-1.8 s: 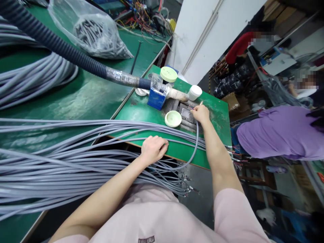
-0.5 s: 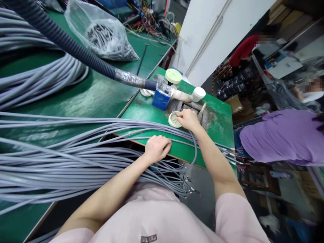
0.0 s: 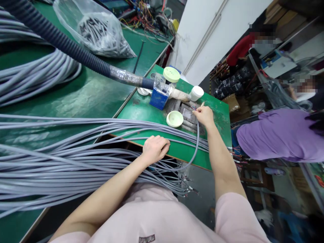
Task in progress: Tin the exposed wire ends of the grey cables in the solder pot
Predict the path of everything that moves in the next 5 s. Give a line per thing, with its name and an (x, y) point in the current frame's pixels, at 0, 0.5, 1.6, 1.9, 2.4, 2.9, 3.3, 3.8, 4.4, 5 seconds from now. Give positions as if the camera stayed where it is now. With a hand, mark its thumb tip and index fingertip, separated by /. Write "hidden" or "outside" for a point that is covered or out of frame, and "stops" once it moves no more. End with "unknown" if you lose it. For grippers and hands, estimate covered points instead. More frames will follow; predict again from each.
grey cable: (194, 157) (193, 156) (183, 170) (184, 171) (183, 174) (177, 186) (172, 185) (170, 185) (167, 174) (209, 173)
left hand: (169, 144)/(168, 145) (169, 144)/(168, 145) (176, 150)/(174, 143) (172, 146)/(172, 144) (180, 152)/(181, 144) (182, 169)/(184, 173) (179, 169)/(180, 174) (174, 168)/(175, 176) (166, 151)/(169, 154) (167, 141)/(168, 142)
right hand: (194, 111)/(195, 115) (192, 113)/(192, 114) (174, 145)/(178, 155) (176, 149)/(174, 151) (184, 156)/(183, 144) (184, 158)/(181, 157) (194, 147)/(197, 153) (176, 155)/(170, 153) (182, 155)/(179, 152) (201, 134)/(197, 125)

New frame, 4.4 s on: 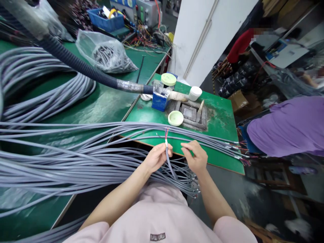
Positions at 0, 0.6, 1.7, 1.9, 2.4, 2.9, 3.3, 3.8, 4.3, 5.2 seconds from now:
grey cable: (170, 165) (207, 162) (194, 149) (199, 148) (199, 145) (198, 144) (203, 155) (180, 167) (183, 178) (175, 176)
left hand: (167, 145)/(171, 148) (168, 137)/(169, 139) (169, 142)/(170, 142) (169, 142)/(169, 142) (170, 141)/(169, 142) (169, 142)/(169, 142) (170, 141)/(171, 143) (176, 150)/(180, 156) (182, 159)/(186, 166) (173, 155)/(168, 168)
right hand: (183, 148)/(179, 146) (197, 126)/(193, 119) (178, 116)/(177, 115) (187, 113)/(184, 111) (200, 104)/(198, 104) (196, 106)/(195, 106) (193, 130)/(190, 124) (180, 164)/(176, 161) (179, 168)/(176, 175) (171, 172)/(170, 180)

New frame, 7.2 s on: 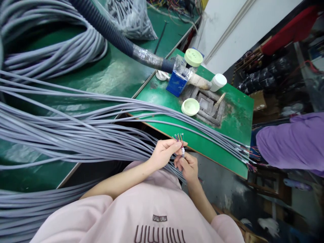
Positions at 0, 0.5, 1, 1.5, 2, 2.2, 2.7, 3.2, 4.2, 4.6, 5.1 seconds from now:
grey cable: (184, 158) (184, 159) (185, 159) (185, 159) (185, 159) (185, 159) (184, 159) (182, 159) (189, 163) (191, 159) (198, 146)
left hand: (184, 142)/(180, 154) (182, 142)/(180, 154) (183, 142)/(183, 153) (185, 142)/(183, 153) (185, 142)/(183, 153) (185, 142)/(183, 153) (184, 142)/(183, 151) (178, 137)/(177, 138) (186, 145)/(179, 146) (187, 143)/(182, 144) (178, 129)/(180, 123)
right hand: (180, 158)/(176, 163) (180, 158)/(175, 164) (181, 158)/(176, 162) (182, 158)/(177, 162) (183, 158)/(177, 163) (183, 159)/(177, 163) (182, 159)/(176, 163) (181, 158)/(176, 162) (183, 146)/(177, 141) (187, 143)/(185, 141) (202, 106)/(202, 111)

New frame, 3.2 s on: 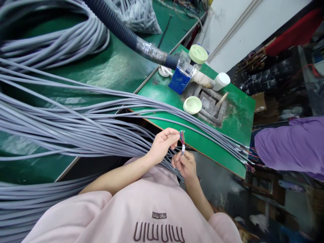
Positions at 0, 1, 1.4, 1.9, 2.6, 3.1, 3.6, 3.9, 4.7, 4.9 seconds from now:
grey cable: (182, 157) (190, 161) (191, 157) (199, 144) (198, 143) (204, 142) (202, 144) (202, 144) (214, 163) (200, 170)
left hand: (180, 135)/(178, 136) (188, 143)/(180, 144) (188, 141)/(184, 142) (180, 127)/(182, 121) (179, 131)/(184, 126) (178, 131)/(184, 126) (179, 130)/(184, 126) (179, 130)/(183, 126) (182, 129)/(184, 125) (184, 128)/(185, 124)
right hand: (181, 156)/(176, 160) (185, 143)/(179, 139) (189, 141)/(186, 139) (205, 105)/(205, 109) (196, 105)/(196, 111) (218, 102)/(219, 108) (214, 104)/(212, 108) (212, 104)/(211, 108) (239, 156)/(237, 165) (225, 182)/(228, 195)

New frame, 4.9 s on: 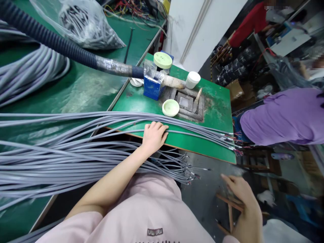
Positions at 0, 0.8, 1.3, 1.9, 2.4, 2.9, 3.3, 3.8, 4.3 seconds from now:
grey cable: (177, 132) (185, 151) (179, 175) (176, 182) (174, 184) (163, 155) (161, 155) (178, 179) (180, 178)
left hand: (167, 132)/(168, 128) (172, 155)/(174, 147) (173, 161)/(178, 163) (160, 144)/(159, 145) (160, 144)/(161, 146) (159, 140)/(161, 138) (161, 141)/(160, 142) (171, 156)/(173, 156) (175, 152)/(173, 153)
right hand: (219, 173)/(225, 185) (184, 161)/(178, 157) (177, 174)/(169, 180) (165, 161)/(164, 173) (164, 159)/(162, 171) (160, 158)/(161, 166) (159, 157)/(161, 165) (172, 146)/(170, 164) (176, 148)/(173, 149)

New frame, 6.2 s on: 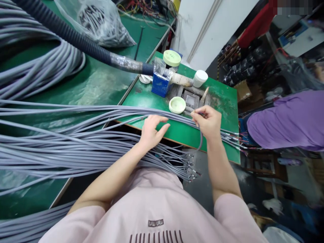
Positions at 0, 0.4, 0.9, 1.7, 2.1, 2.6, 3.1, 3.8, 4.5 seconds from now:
grey cable: (200, 146) (197, 140) (197, 139) (203, 136) (201, 135) (201, 135) (199, 136) (195, 137) (201, 133)
right hand: (190, 113)/(192, 115) (180, 104)/(181, 103) (178, 104)/(176, 104) (197, 100)/(198, 97) stops

